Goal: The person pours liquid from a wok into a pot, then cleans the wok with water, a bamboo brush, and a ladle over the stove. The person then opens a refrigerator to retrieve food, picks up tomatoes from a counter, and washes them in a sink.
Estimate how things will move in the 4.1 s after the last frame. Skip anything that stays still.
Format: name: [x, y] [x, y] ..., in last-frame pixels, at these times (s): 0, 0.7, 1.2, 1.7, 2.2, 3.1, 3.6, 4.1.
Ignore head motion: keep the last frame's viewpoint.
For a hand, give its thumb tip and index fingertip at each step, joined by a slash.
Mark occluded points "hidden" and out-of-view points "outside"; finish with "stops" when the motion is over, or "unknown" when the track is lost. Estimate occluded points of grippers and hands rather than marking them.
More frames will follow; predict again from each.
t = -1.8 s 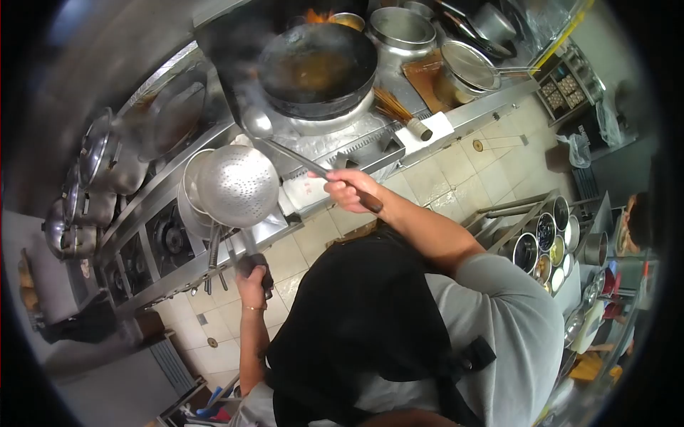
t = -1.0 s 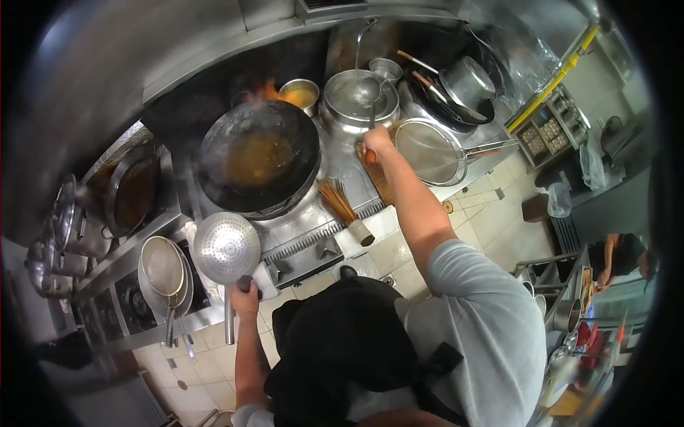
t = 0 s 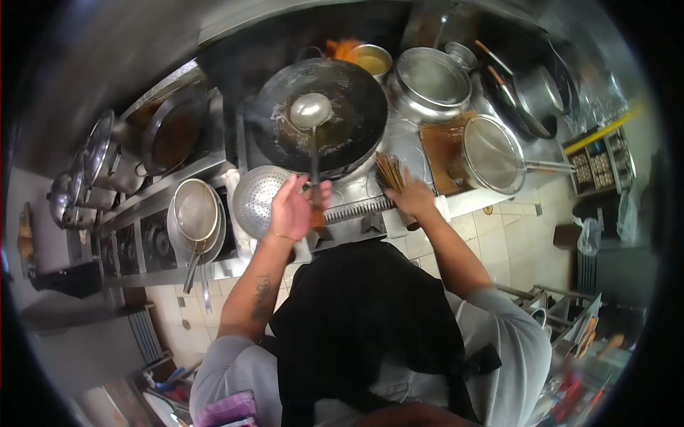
long steel ladle: [314, 155] [267, 160] [269, 157] [272, 158] [275, 162] [271, 157] [273, 164] [279, 169]
bamboo wok brush: [397, 187] [332, 118] [337, 88] [333, 106] [327, 103] [299, 133] [336, 95] [335, 110]
left hand: [293, 172]/[312, 170] [242, 176]/[245, 167] [240, 179]/[243, 167] [242, 178]/[245, 168] [244, 199]/[250, 178] [250, 181]/[251, 167] [261, 188]/[264, 189] [268, 197]/[273, 195]
right hand: [387, 188]/[402, 163] [341, 129]/[337, 117] [351, 100]/[346, 94] [348, 110]/[344, 107] [347, 120]/[344, 116] [332, 147]/[331, 134] [354, 117]/[351, 112] [339, 134]/[335, 122]

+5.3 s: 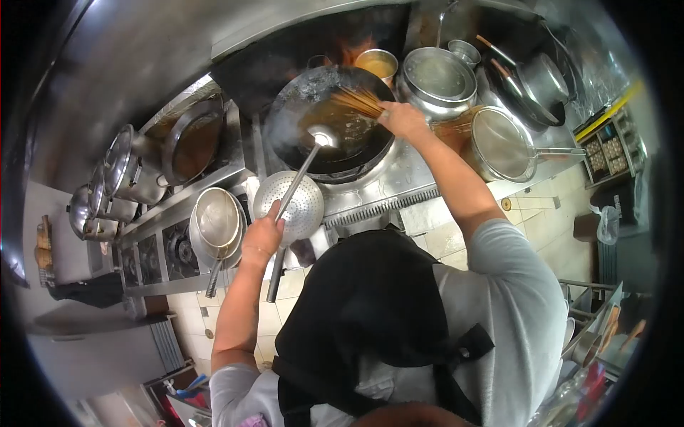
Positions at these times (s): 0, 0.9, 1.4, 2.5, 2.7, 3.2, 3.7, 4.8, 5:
long steel ladle: [297, 181] [287, 184] [305, 160] [339, 100] stops
bamboo wok brush: [367, 105] [357, 114] [395, 95] [406, 130] [313, 147] [295, 101] [296, 152] [296, 138] [374, 115]
left hand: [284, 218]/[277, 197] [259, 230]/[254, 228] [298, 218]/[292, 231] [425, 222]/[427, 225] [369, 219]/[370, 220] [286, 251]/[286, 248] [284, 234]/[287, 238] [310, 247]/[296, 243] [311, 246]/[296, 243]
right hand: [375, 123]/[374, 109] [380, 123]/[377, 108] [413, 124]/[415, 103] [431, 156]/[432, 139] [336, 143]/[332, 137] [306, 119]/[308, 111] [317, 150]/[314, 141] [314, 143]/[316, 136] [379, 124]/[377, 116]

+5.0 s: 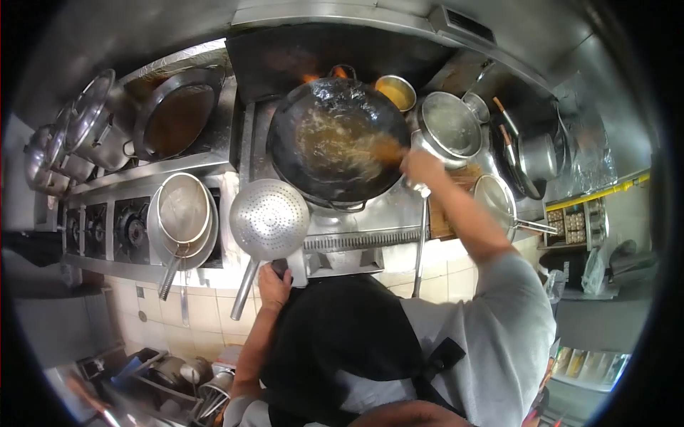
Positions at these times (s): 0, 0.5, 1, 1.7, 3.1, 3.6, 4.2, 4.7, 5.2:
long steel ladle: [421, 237] [421, 237] [421, 237] [421, 237] [421, 237] [421, 237] [466, 255] [492, 183] [477, 127]
bamboo wok brush: [392, 154] [333, 118] [296, 135] [375, 115] [444, 246] [435, 231] [408, 231] stops
large black wok: [338, 140] [338, 140] [338, 140] [338, 140] [337, 144] [345, 127] [348, 140] [334, 144] [336, 139]
small dark cloth: [279, 268] [243, 286] [249, 284] [274, 259] [307, 202] [312, 182] [311, 213] [327, 204] [288, 258]
left hand: [288, 268]/[272, 261] [240, 281]/[251, 269] [251, 280]/[255, 268] [268, 240]/[287, 245] [325, 206]/[323, 214] [327, 191]/[324, 190] [324, 217]/[315, 205] [341, 201]/[340, 205] [299, 256]/[286, 250]
right hand: [396, 164]/[394, 155] [351, 131]/[354, 119] [322, 151]/[323, 140] [380, 134]/[382, 132] [451, 278]/[458, 264] [442, 264]/[454, 247] [419, 268]/[423, 271] [459, 172]/[459, 170] [454, 139]/[460, 126]

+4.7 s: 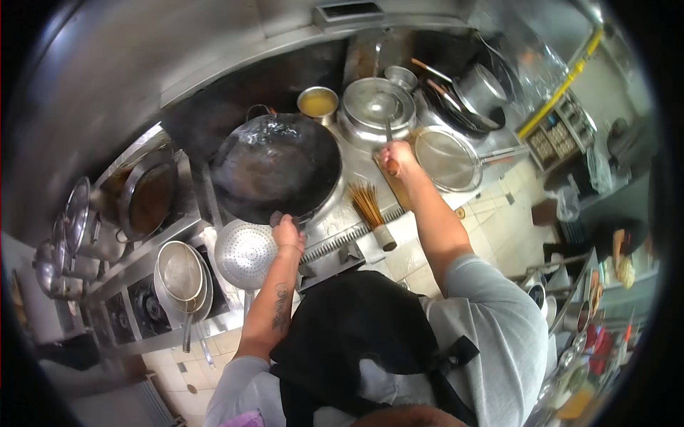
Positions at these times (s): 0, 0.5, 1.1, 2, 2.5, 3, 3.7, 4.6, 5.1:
long steel ladle: [388, 131] [359, 93] [345, 153] [391, 124] [379, 140] [339, 201] [323, 199] [384, 130] [296, 222]
small dark cloth: [278, 219] [272, 279] [274, 293] stops
left hand: [289, 212]/[290, 216] [279, 274]/[269, 273] [289, 356]/[300, 350] [299, 162]/[300, 165] [309, 198]/[308, 195] [308, 201]/[302, 197] [287, 203]/[282, 202] [260, 217]/[249, 214] [263, 213]/[258, 218]
right hand: [387, 141]/[387, 139] [369, 115]/[371, 101] [400, 148]/[398, 150] [396, 159]/[402, 135] [405, 152]/[404, 149] [385, 235]/[376, 215] [363, 239]/[352, 214] [409, 136]/[410, 138] [353, 236]/[341, 216]

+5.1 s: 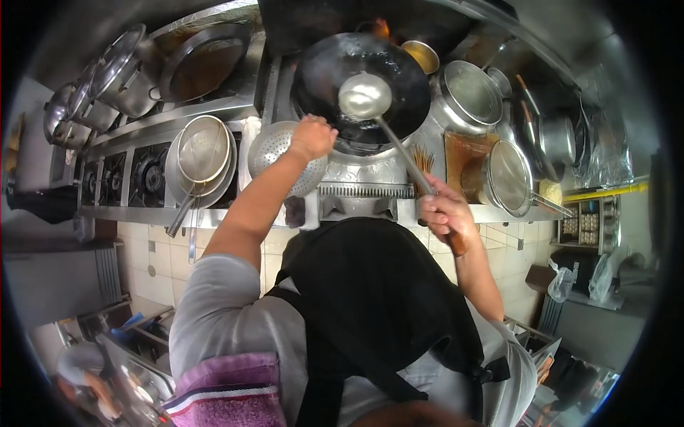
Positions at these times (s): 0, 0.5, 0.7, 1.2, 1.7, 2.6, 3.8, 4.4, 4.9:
long steel ladle: [402, 153] [376, 143] [377, 148] [386, 135] [484, 124] [448, 146] [442, 173] stops
bamboo wok brush: [423, 171] [423, 171] [423, 171] [423, 171] [423, 171] [423, 171] [429, 181] [336, 66] [314, 83]
left hand: [332, 127]/[322, 129] [320, 117]/[313, 113] [308, 111]/[315, 113] [337, 90]/[338, 82] [355, 78]/[367, 87] [400, 103]/[401, 97] [371, 104]/[371, 96] [303, 204]/[291, 204] [300, 203]/[287, 194]
right hand: [431, 196]/[424, 171] [398, 192]/[394, 163] [399, 198]/[395, 168] [409, 196]/[410, 160] [480, 131]/[483, 129] [458, 186]/[457, 160] [421, 204]/[434, 187] [345, 88]/[348, 76] [340, 95]/[338, 80]

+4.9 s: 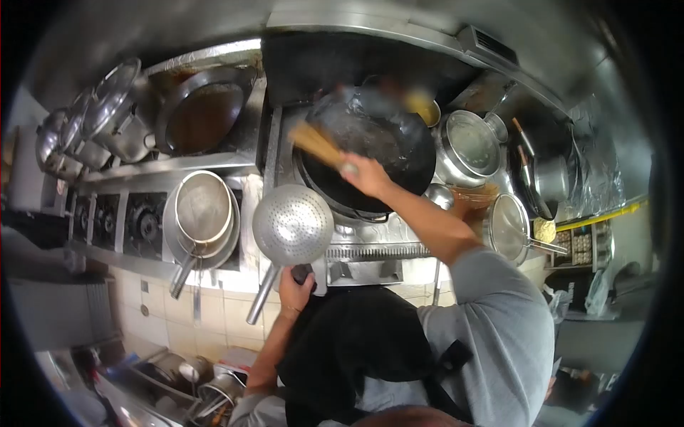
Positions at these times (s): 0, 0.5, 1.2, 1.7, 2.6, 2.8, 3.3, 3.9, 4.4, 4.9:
bamboo wok brush: [323, 149] [387, 172] [342, 120] [328, 160] [387, 161] [358, 145] [387, 118] [346, 166] [389, 161] [384, 122]
small dark cloth: [301, 273] [283, 278] [283, 288] [282, 288] [289, 281] [292, 280] [283, 291] [285, 279] [279, 275] [280, 281]
left hand: [310, 273]/[296, 263] [286, 268]/[296, 261] [290, 275]/[293, 272] [284, 273]/[291, 273] [292, 266]/[299, 267] [297, 265]/[299, 265] [287, 275]/[290, 275] [289, 264]/[293, 265] [283, 259]/[287, 260] [284, 267]/[288, 266]
right hand: [350, 165]/[348, 147] [402, 177]/[397, 169] [365, 139]/[368, 125] [353, 176]/[350, 161] [400, 169]/[393, 163] [379, 157]/[381, 153] [387, 143]/[393, 128] [369, 178]/[369, 162] [402, 169]/[402, 162] [391, 145]/[397, 131]

